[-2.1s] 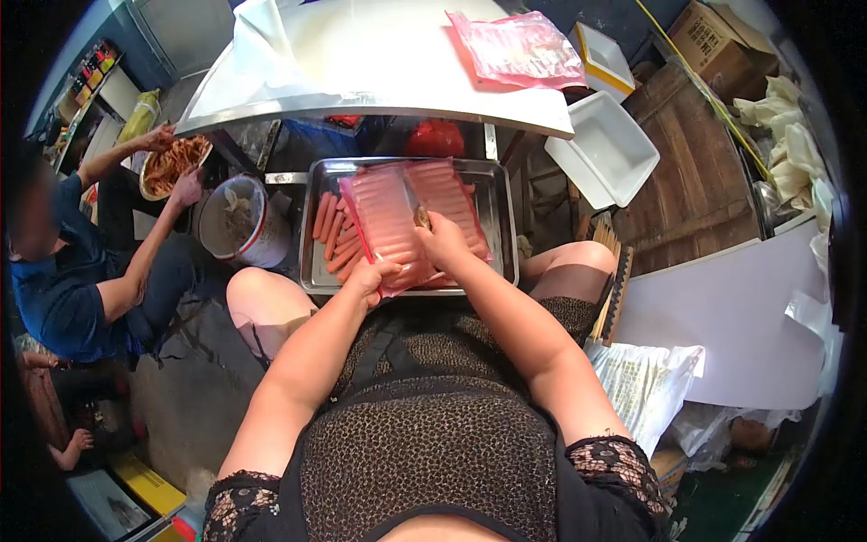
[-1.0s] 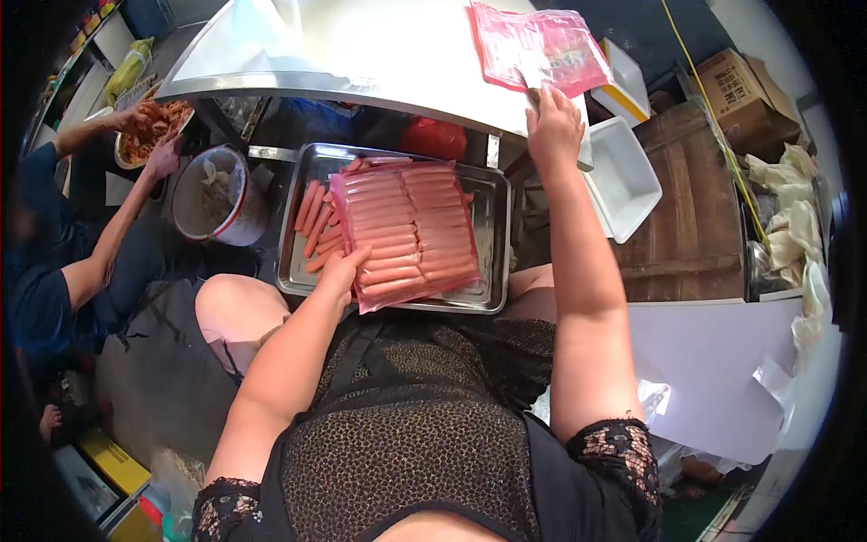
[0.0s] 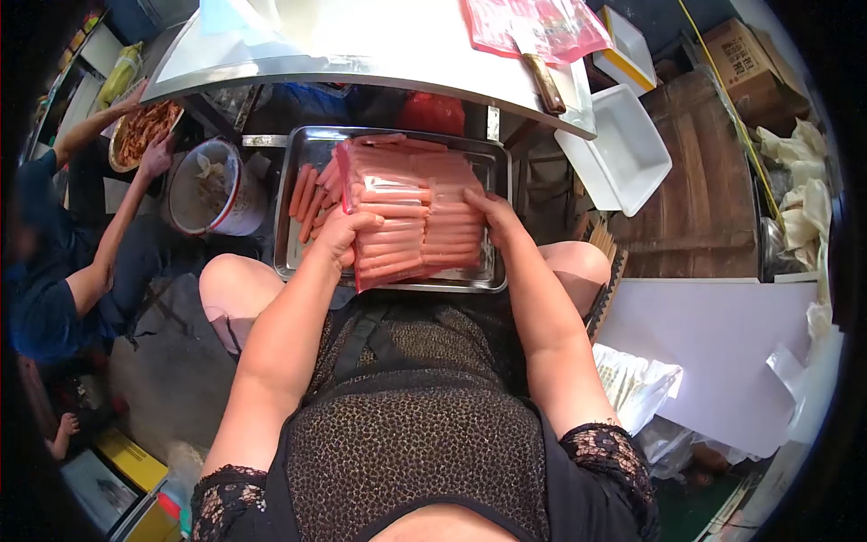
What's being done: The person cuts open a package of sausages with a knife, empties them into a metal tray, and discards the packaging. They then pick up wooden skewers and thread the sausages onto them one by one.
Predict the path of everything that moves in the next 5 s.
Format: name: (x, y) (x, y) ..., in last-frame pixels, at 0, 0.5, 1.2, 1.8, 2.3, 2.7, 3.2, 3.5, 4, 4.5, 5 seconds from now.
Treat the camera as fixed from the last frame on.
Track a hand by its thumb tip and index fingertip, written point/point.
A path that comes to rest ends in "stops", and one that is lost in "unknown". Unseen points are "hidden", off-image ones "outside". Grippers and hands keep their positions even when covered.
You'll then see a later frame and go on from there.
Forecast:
red and clear sausage package: (412, 214) (433, 253) (445, 227) (430, 220) (433, 223) (430, 213) (438, 220) (439, 219) (439, 214) (446, 235) (443, 240)
left hand: (378, 221)/(384, 199) (383, 244)/(390, 221) (381, 200)/(403, 200) (383, 211)/(347, 201) (397, 217)/(377, 177) (401, 198)/(387, 166) (430, 215)/(399, 174) (422, 215)/(392, 179) (405, 190)/(386, 170) (434, 209)/(429, 204) (416, 211)/(418, 212)
right hand: (465, 192)/(461, 194) (494, 206)/(486, 215) (501, 198)/(487, 210) (487, 197)/(480, 215) (473, 220)/(481, 198) (473, 203)/(483, 200) (472, 202)/(480, 210) (481, 209)/(477, 208) (481, 239)/(495, 210) (494, 225)/(502, 217) (502, 224)/(506, 216)

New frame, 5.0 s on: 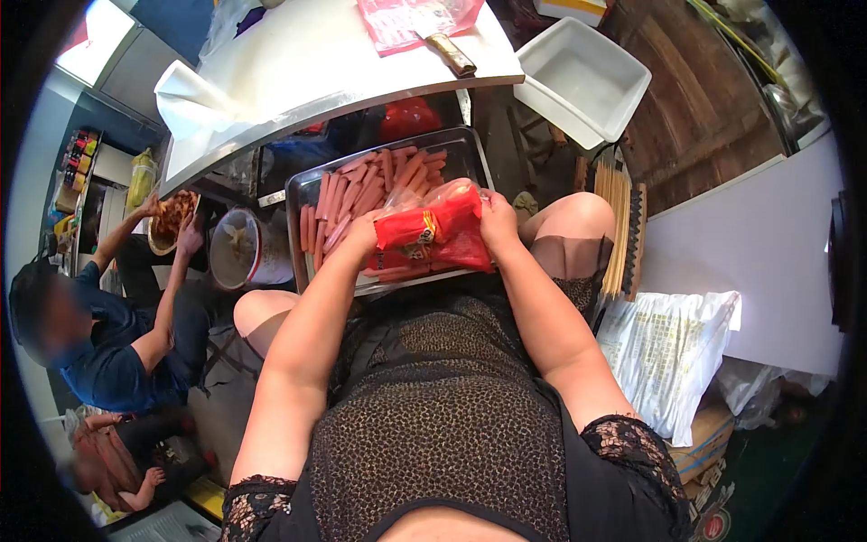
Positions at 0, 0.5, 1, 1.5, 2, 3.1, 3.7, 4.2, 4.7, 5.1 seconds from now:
red and clear sausage package: (429, 230) (413, 234) (373, 231) (338, 225) (343, 226) (361, 219) (416, 212) (440, 203) (432, 205) (428, 206)
left hand: (396, 213)/(403, 213) (368, 219)/(380, 225) (318, 219)/(331, 225) (309, 244)/(302, 218) (321, 245)/(307, 232) (339, 236)/(335, 199) (393, 226)/(398, 186) (421, 220)/(418, 183) (410, 213)/(405, 199) (410, 217)/(404, 204)
right hand: (477, 197)/(484, 189) (463, 196)/(464, 186) (418, 193)/(416, 186) (383, 203)/(379, 196) (366, 237)/(376, 199) (399, 217)/(390, 193) (458, 214)/(451, 192) (484, 205)/(477, 183) (484, 200)/(475, 181) (473, 207)/(466, 185)

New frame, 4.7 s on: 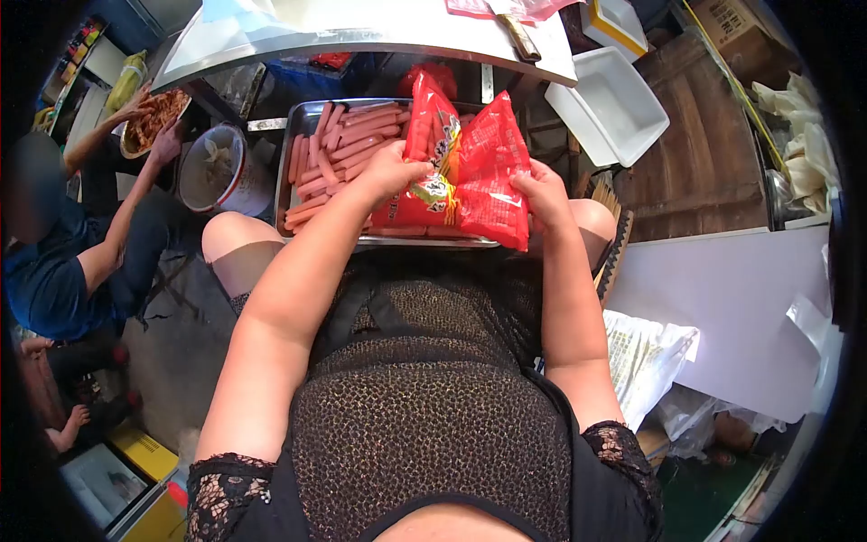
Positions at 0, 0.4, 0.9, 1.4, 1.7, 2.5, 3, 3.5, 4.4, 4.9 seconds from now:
red and clear sausage package: (457, 169) (452, 169) (444, 159) (439, 164) (426, 163) (405, 151) (413, 192) (407, 145) (335, 42) (339, 45)
small wooden-handled knife: (513, 30) (513, 30) (513, 30) (513, 30) (513, 30) (513, 30) (513, 30) (513, 30) (512, 22) (569, 60)
left hand: (432, 170)/(428, 156) (429, 175)/(424, 160) (420, 162)/(418, 147) (411, 165)/(411, 154) (388, 163)/(390, 153) (356, 159)/(356, 143) (335, 169)/(327, 131) (344, 199)/(340, 147) (288, 91)/(285, 67) (287, 93)/(286, 73)
right hand: (511, 180)/(506, 159) (499, 183)/(496, 160) (500, 159)/(496, 140) (495, 165)/(490, 148) (480, 160)/(473, 146) (466, 160)/(465, 126) (511, 175)/(510, 169) (523, 157)/(490, 132) (517, 43)/(525, 22) (574, 84)/(582, 66)

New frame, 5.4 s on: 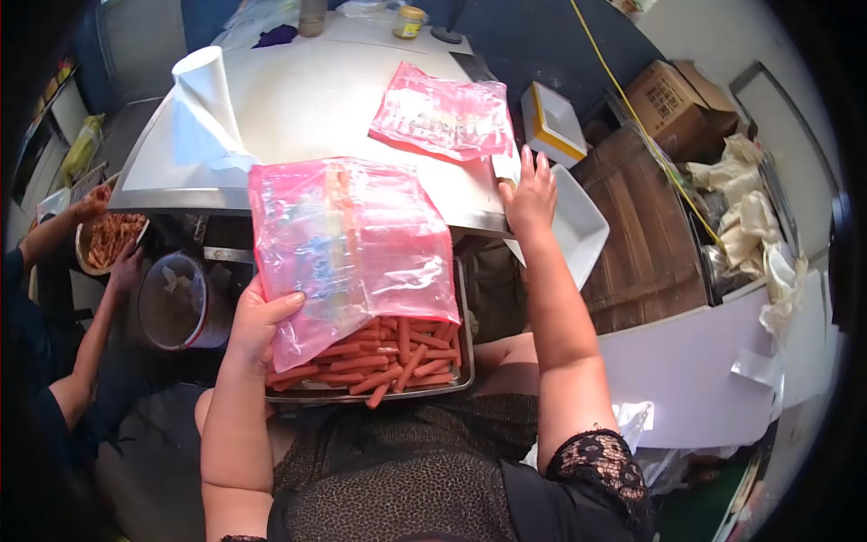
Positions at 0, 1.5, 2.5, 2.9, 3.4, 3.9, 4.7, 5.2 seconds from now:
red and clear sausage package: (351, 251) (369, 282) (414, 359) (419, 393) (438, 448) (423, 370) (414, 377) (428, 370)
empty red and clear plastic package: (443, 114) (384, 239) (387, 295) hidden hidden hidden hidden hidden
small wooden-handled knife: (518, 169) (508, 194) stops
left hand: (300, 297)/(294, 263) (316, 310)/(319, 285) (332, 360)/(331, 317) (318, 354)/(316, 347) (385, 416)/(400, 310) (383, 368)/(384, 350) (394, 386)/(399, 356) (420, 416)/(414, 341)
right hand: (505, 184)/(521, 157) (500, 288)/(494, 255) (472, 341)/(469, 313) (481, 336)/(479, 328) (493, 377)/(499, 387) (518, 274)/(508, 222) (438, 366)/(407, 344) (423, 368)/(413, 348)

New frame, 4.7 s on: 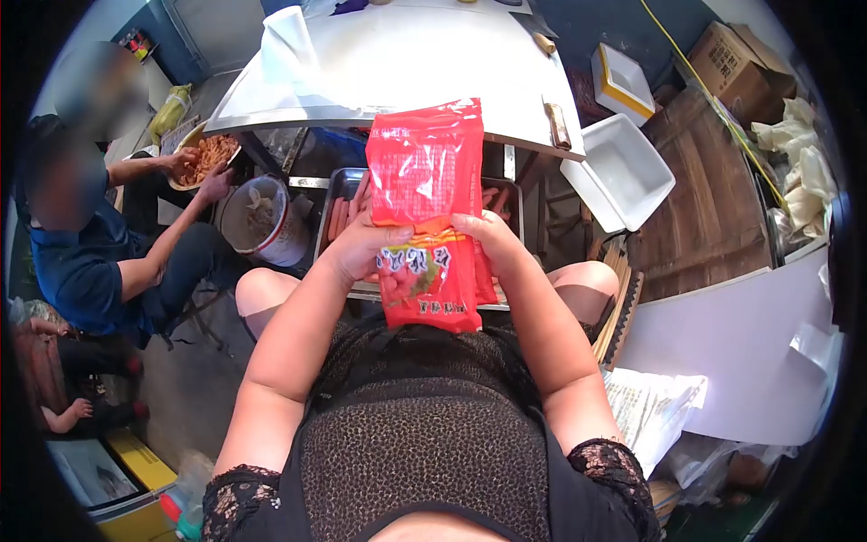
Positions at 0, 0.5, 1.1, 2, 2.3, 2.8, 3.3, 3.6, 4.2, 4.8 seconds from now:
red and clear sausage package: (428, 217) (443, 213) (403, 196) (253, 204) (271, 225) (262, 210) stops
left hand: (414, 234)/(426, 214) (434, 268)/(426, 173) (400, 229)/(398, 190) (255, 222)/(248, 201) (275, 240)/(273, 243) (292, 218)/(294, 217) (328, 186)/(332, 158) (336, 189)/(337, 157) (365, 250)/(370, 227) (392, 274)/(400, 251)
right hand: (457, 221)/(438, 212) (452, 241)/(447, 225) (404, 224)/(405, 208) (450, 272)/(449, 267) (443, 270)/(442, 264) (453, 277)/(449, 270) (485, 283)/(482, 266) (519, 251)/(520, 235) (559, 137)/(555, 117) (562, 133)/(569, 122)

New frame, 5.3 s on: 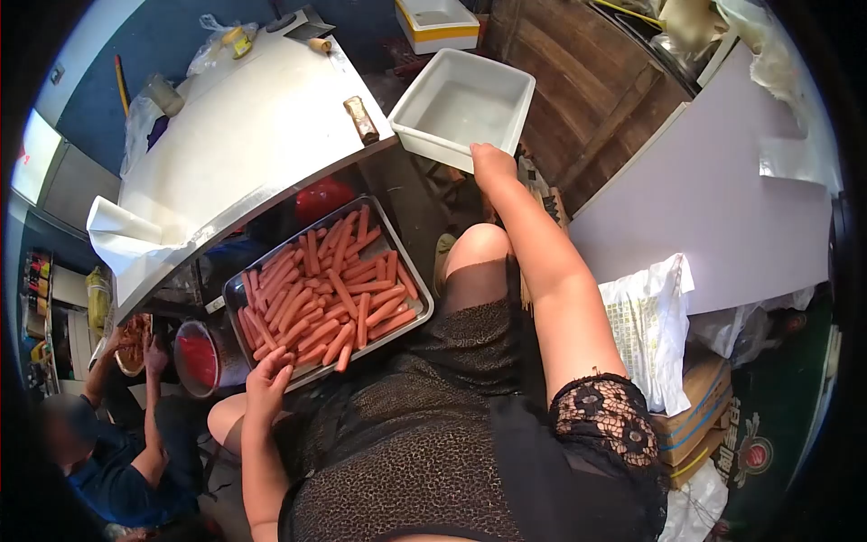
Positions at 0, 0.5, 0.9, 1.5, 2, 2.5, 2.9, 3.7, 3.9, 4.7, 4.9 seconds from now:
bunch of wooden skewers: hidden hidden hidden hidden hidden (534, 218) (574, 182) (324, 278) (270, 295) (247, 323) (247, 323)
pink sausage: hidden hidden hidden hidden hidden hidden hidden (244, 320) (210, 317) (188, 320) (187, 321)
left hand: (290, 369)/(283, 348) (283, 376)/(279, 358) (286, 369)/(282, 351) (301, 371)/(296, 351) (297, 366)/(293, 350) (298, 365)/(294, 349) (301, 361)/(297, 347) (222, 307)/(238, 305) (189, 303)/(203, 298) (168, 313)/(175, 306) (166, 313)/(174, 307)
right hand: (478, 157)/(476, 153) (522, 150)/(513, 145) (527, 182)/(528, 162) (543, 246)/(549, 243) (546, 247)/(548, 248) (544, 247)/(548, 255) (574, 214)/(575, 221) (352, 323)/(348, 329) (313, 332)/(305, 320) (275, 362)/(276, 356) (275, 363)/(276, 357)

